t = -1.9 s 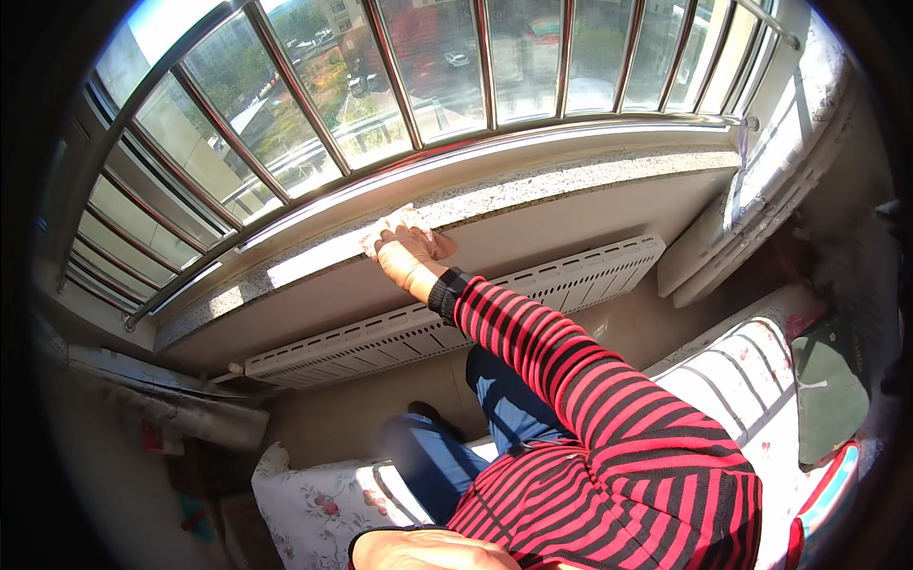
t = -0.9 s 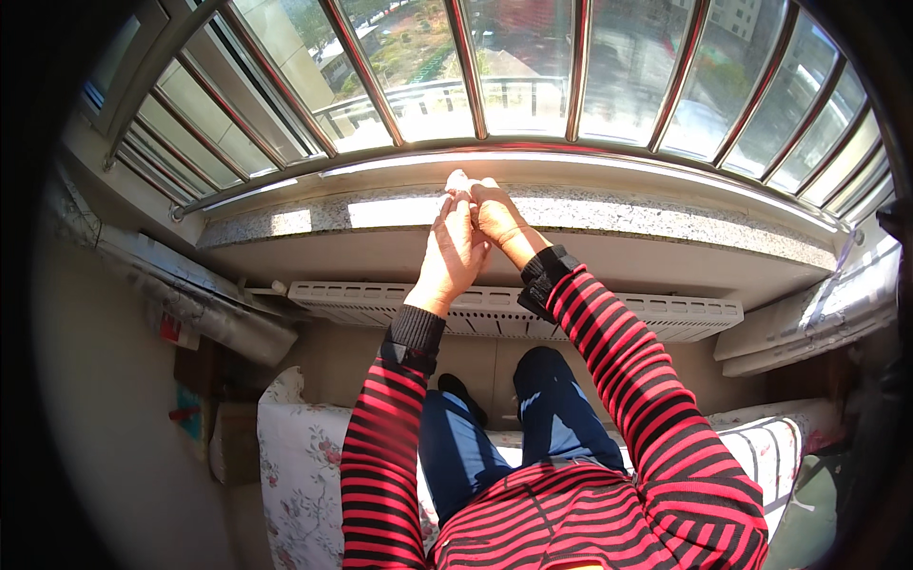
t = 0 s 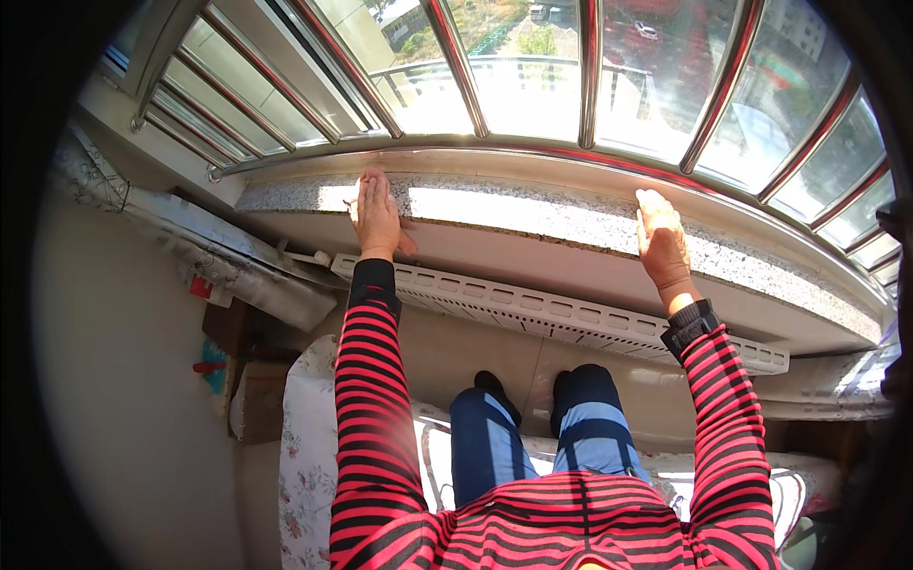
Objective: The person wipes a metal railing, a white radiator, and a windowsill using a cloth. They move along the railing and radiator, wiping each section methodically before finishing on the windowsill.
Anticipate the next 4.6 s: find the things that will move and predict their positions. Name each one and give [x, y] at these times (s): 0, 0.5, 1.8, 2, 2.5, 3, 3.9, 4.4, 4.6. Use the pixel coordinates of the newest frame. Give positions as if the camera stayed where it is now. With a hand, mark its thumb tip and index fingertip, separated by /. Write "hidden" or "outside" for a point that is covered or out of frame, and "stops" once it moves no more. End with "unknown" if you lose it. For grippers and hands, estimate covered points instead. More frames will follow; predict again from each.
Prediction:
pink cloth: [379, 209] [530, 214] [495, 218] [476, 202] [517, 220] [521, 215] [589, 230] [579, 233] [587, 229]
left hand: [395, 196]/[385, 177] [546, 239]/[547, 205] [496, 226]/[498, 200] [504, 228]/[507, 197] [582, 260]/[589, 232] [513, 238]/[497, 204] [554, 216]/[542, 180] [501, 205]/[479, 178] [497, 199]/[474, 177]
right hand: [640, 216]/[639, 193] [645, 211]/[642, 189] [637, 218]/[632, 188] [635, 216]/[632, 187] [635, 216]/[631, 188] [638, 212]/[631, 190] [640, 208]/[639, 182] [578, 222]/[583, 186] [543, 241]/[564, 205]

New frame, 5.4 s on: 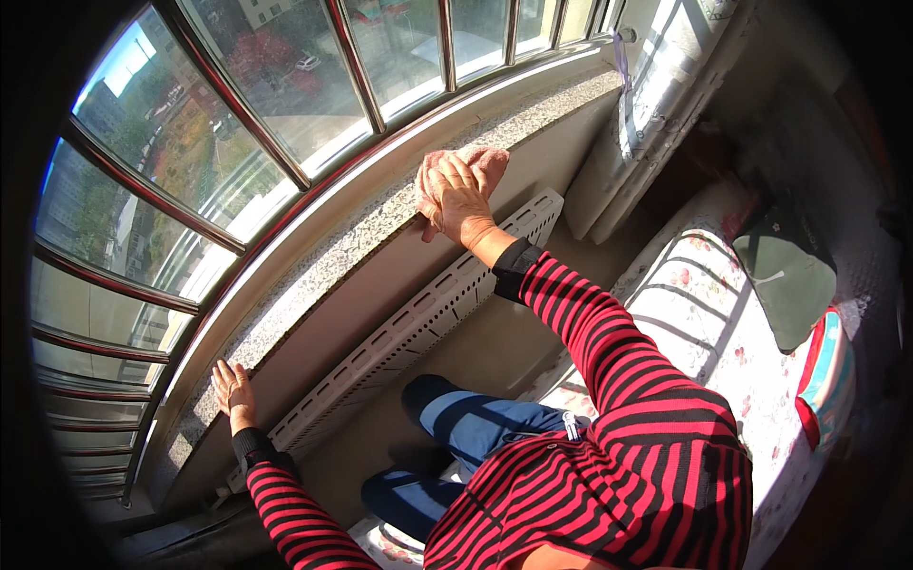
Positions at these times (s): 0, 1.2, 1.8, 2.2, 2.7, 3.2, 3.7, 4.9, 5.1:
pink cloth: [459, 182] [512, 151] [352, 262] [266, 350] [249, 376] [248, 382] [214, 440] [201, 456] [191, 479]
left hand: [238, 362]/[218, 360] [251, 356]/[226, 356] [256, 352]/[234, 348] [265, 380]/[241, 365] [267, 410]/[260, 404] [277, 381]/[246, 365] [230, 431]/[205, 427] [214, 460]/[193, 447] [191, 477]/[177, 470]
right hand: [422, 204]/[434, 168] [487, 153]/[488, 130] [338, 297]/[343, 289] [292, 380]/[272, 371] [261, 406]/[242, 394] [296, 372]/[269, 365] [431, 355]/[423, 343] unknown

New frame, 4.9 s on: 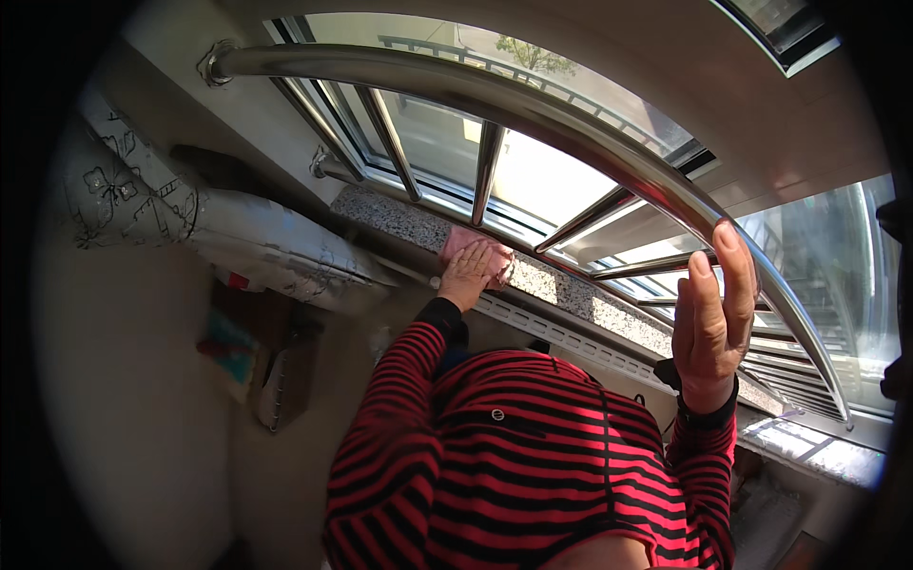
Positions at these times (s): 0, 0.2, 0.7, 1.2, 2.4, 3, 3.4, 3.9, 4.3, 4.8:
pink cloth: [478, 256] [415, 235] [425, 239] [386, 228] [520, 296] [462, 282] [432, 279] [400, 305] [389, 302] [378, 306]
left hand: [486, 276]/[483, 245] [420, 236]/[410, 210] [452, 253]/[427, 224] [395, 222]/[374, 203] [508, 291]/[517, 278] [444, 270]/[448, 254] [427, 276]/[424, 256] [402, 314]/[400, 302] [395, 316]/[390, 306] [396, 321]/[389, 312]
right hand: [666, 288]/[679, 260] [658, 217]/[699, 167] [641, 203]/[701, 166] [649, 202]/[696, 166] [758, 268]/[769, 255] [760, 276]/[773, 260] [785, 286]/[801, 272] [413, 294]/[403, 280] [383, 290]/[371, 283] [376, 296]/[365, 294]

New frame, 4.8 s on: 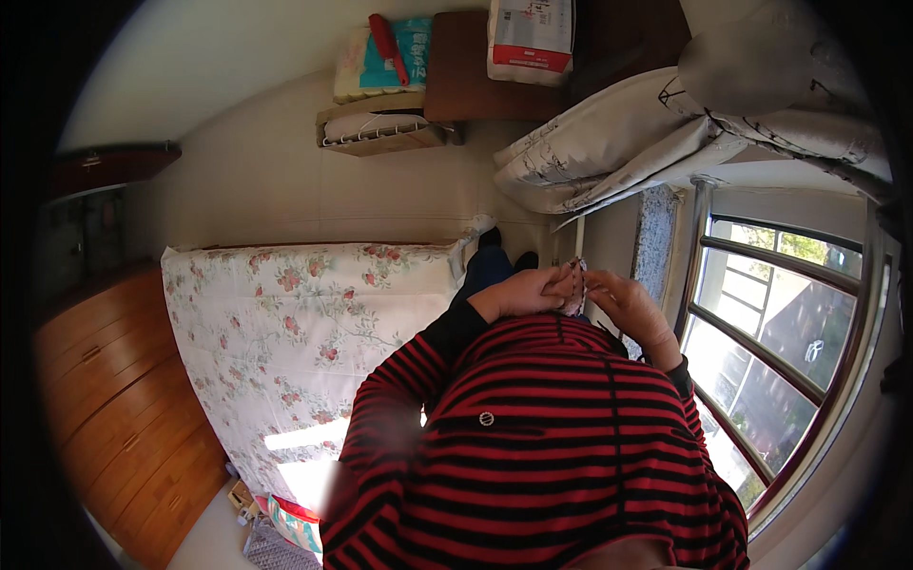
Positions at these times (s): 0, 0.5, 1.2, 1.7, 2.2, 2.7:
pink cloth: [572, 285] [541, 205] [440, 132] [457, 132] [452, 99] [463, 67]
left hand: [560, 306]/[560, 285] [542, 214]/[544, 202] [437, 117]/[447, 113] [428, 159]/[435, 163] [417, 166]/[423, 173] [425, 123]/[441, 132]
right hand: [592, 296]/[588, 276] [559, 234]/[552, 214] [436, 142]/[460, 118] [459, 132]/[463, 121] [450, 107]/[447, 98] [460, 76]/[458, 66]

